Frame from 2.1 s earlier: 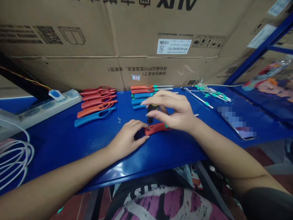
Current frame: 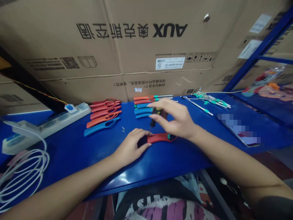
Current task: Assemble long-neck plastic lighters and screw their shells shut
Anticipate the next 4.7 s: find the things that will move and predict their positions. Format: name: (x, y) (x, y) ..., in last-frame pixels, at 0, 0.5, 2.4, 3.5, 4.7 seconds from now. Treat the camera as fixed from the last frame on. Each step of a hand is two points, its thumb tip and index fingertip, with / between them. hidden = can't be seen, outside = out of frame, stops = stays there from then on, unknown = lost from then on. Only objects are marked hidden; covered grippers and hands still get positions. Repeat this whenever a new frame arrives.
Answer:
red long-neck lighter: (161, 138) (152, 122) (150, 119) stops
black and yellow screwdriver: (155, 117) (193, 91) (186, 99) (188, 98) (192, 102)
blue lighter shell: (101, 126) (101, 126) (108, 122) (106, 124) (156, 128)
left hand: (150, 143)/(152, 136) (141, 128)/(141, 122) (99, 125)/(102, 121) (100, 128)/(102, 126) (149, 137)/(150, 127)
right hand: (153, 115)/(150, 106) (189, 90)/(188, 90) (183, 107)/(182, 106) (184, 99)/(180, 97) (167, 131)/(166, 131)

